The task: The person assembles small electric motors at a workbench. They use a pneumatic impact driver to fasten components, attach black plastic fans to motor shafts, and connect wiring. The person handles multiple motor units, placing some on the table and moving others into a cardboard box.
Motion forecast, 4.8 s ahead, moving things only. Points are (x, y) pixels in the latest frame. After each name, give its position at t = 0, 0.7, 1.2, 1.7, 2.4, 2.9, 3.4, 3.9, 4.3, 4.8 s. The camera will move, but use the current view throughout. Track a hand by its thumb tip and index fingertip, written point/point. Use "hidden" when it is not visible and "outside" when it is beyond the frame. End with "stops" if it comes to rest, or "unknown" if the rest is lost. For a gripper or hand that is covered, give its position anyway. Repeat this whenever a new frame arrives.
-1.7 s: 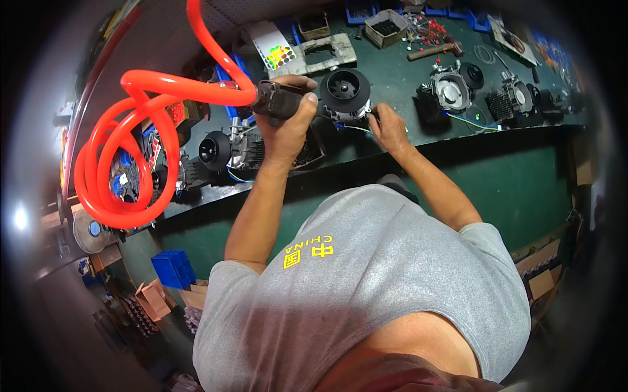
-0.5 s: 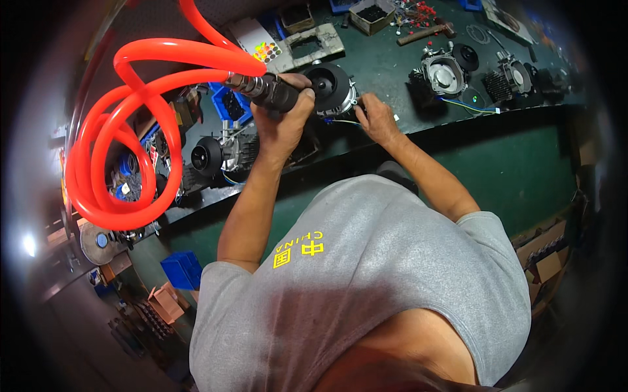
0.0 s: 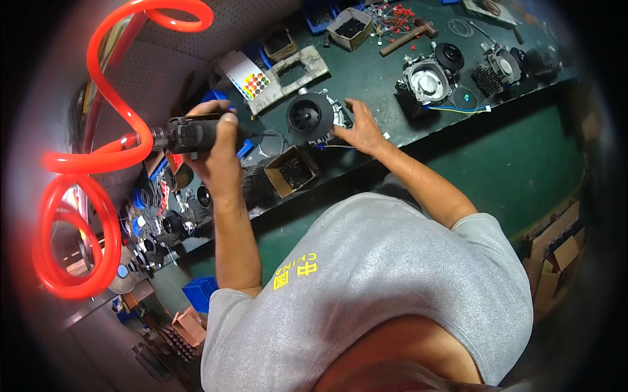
black pneumatic driver with red coiled hose: (199, 133) (249, 81) (257, 80) (268, 71) (240, 58) (200, 118) (204, 127) (172, 108) (229, 80) (261, 57)
left hand: (231, 115)/(215, 102) (272, 68)/(258, 56) (283, 68)/(268, 56) (296, 65)/(289, 58) (267, 44)/(257, 34) (220, 102)/(207, 92) (227, 113)/(214, 104) (177, 88)/(168, 71) (194, 97)/(195, 100) (203, 85)/(228, 71)
right hand: (336, 127)/(349, 99) (330, 131)/(335, 101) (330, 131)/(334, 100) (329, 130)/(335, 98) (338, 126)/(338, 101) (329, 119)/(292, 107) (312, 123)/(303, 94) (219, 129)/(228, 104) (262, 107)/(274, 97) (296, 83)/(295, 65)

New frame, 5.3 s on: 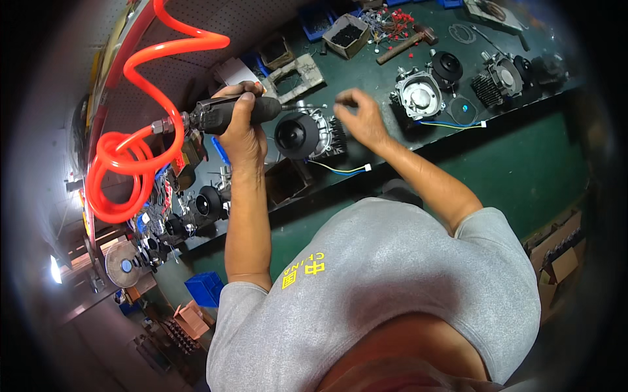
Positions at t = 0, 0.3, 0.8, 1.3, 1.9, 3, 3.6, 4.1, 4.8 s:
black pneumatic driver with red coiled hose: (235, 113) (241, 105) (259, 98) (247, 101) (254, 91) (264, 105) (259, 96) (256, 87) (200, 109)
left hand: (249, 96)/(239, 87) (256, 89)/(248, 83) (287, 89)/(280, 78) (269, 87)/(261, 79) (286, 82)/(278, 71) (292, 91)/(287, 83) (289, 86)/(287, 78) (283, 82)/(282, 73) (228, 96)/(224, 86)
right hand: (337, 108)/(340, 101) (324, 142)/(330, 111) (322, 145)/(326, 112) (322, 134)/(323, 109) (323, 114)/(315, 103) (335, 147)/(344, 133) (332, 150)/(335, 135) (334, 144)/(336, 131) (324, 111)/(324, 102)

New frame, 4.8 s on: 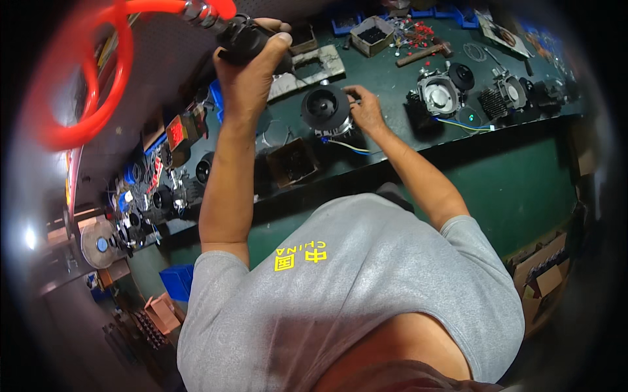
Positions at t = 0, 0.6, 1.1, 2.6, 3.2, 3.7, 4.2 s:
black pneumatic driver with red coiled hose: (251, 43) (243, 132) (241, 138) (252, 117) (272, 93) (293, 108) (300, 104)
metal motor with black fan: (328, 111) (330, 111) (329, 111) (334, 108) (344, 105) (356, 107) (365, 110)
left hand: (287, 37)/(283, 28) (262, 117)/(252, 107) (260, 119)/(250, 111) (287, 110)/(282, 98) (290, 92)/(286, 93) (308, 108)/(303, 112) (312, 107)/(304, 106)
right hand: (345, 96)/(345, 88) (353, 131)/(357, 123) (353, 131)/(357, 125) (356, 130)/(359, 123) (363, 127)/(366, 121) (372, 129)/(374, 123) (377, 119)/(376, 117)

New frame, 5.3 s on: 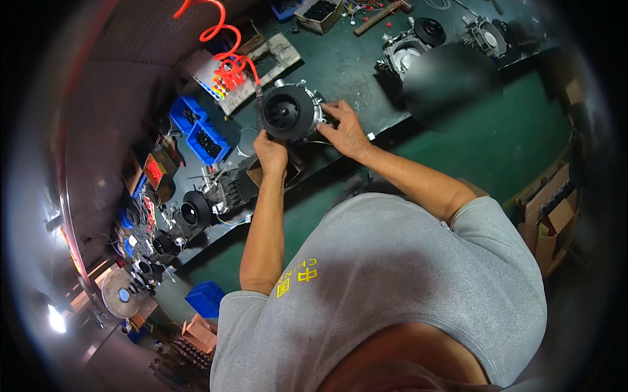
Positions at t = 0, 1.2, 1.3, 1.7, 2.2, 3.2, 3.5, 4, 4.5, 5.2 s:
metal motor with black fan: (292, 114) (291, 112) (290, 111) (290, 111) (294, 112) (299, 109) (305, 109) (301, 110) (297, 114) (317, 105)
left hand: (285, 128)/(284, 123) (285, 128)/(282, 120) (286, 129)/(283, 120) (284, 128)/(282, 122) (298, 113)/(278, 85) (266, 118)/(261, 127) (273, 115)/(266, 123) (264, 106)/(254, 108) (258, 109)/(254, 105) (288, 122)/(286, 114)
right hand: (321, 124)/(322, 105) (314, 121)/(323, 106) (312, 120)/(323, 107) (313, 117)/(323, 106) (310, 115)/(320, 105) (316, 114)/(326, 106) (318, 114)/(329, 107) (317, 114)/(327, 106) (317, 117)/(327, 106) (328, 112)/(334, 102)

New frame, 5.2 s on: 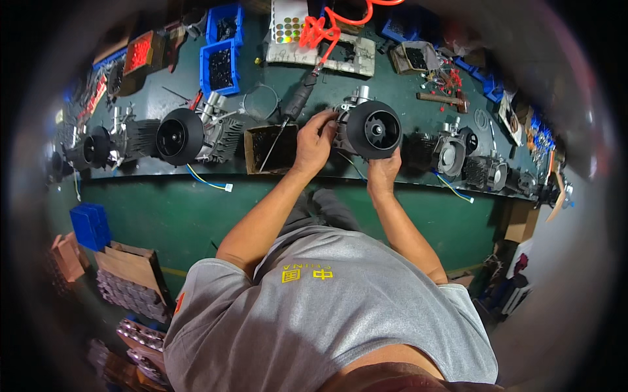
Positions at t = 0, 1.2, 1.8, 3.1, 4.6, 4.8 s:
black pneumatic driver with red coiled hose: (298, 97) (298, 97) (304, 93) (419, 52) (447, 69) (378, 69)
metal motor with black fan: (366, 128) (376, 135) (370, 129) (337, 120) (339, 119) (343, 117)
left hand: (331, 121)/(333, 111) (341, 115)/(346, 105) (306, 100)/(291, 94) (422, 60)/(423, 31) (446, 83)/(448, 50) (396, 79)/(391, 43)
right hand: (367, 141)/(376, 136) (382, 144)/(389, 136) (369, 143)/(380, 136) (351, 137)/(362, 134) stops

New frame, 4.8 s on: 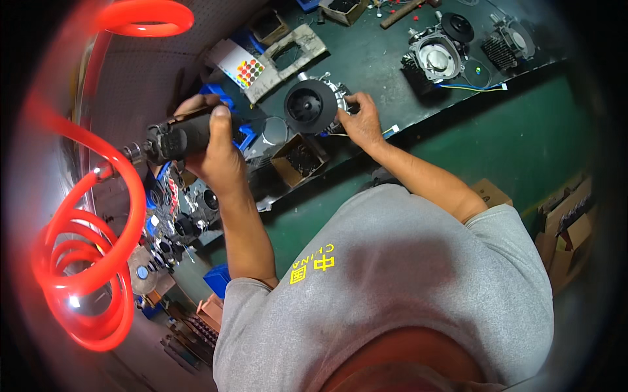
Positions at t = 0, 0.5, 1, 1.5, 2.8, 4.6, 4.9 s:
black pneumatic driver with red coiled hose: (189, 135) (228, 171) (245, 156) (236, 149) hidden (279, 106) (237, 111)
left hand: (222, 107)/(200, 99) (252, 149)/(231, 140) (277, 139)/(253, 126) (268, 129)/(250, 117) (309, 126)/(318, 93) (289, 108)/(284, 110) (245, 115)/(253, 97)

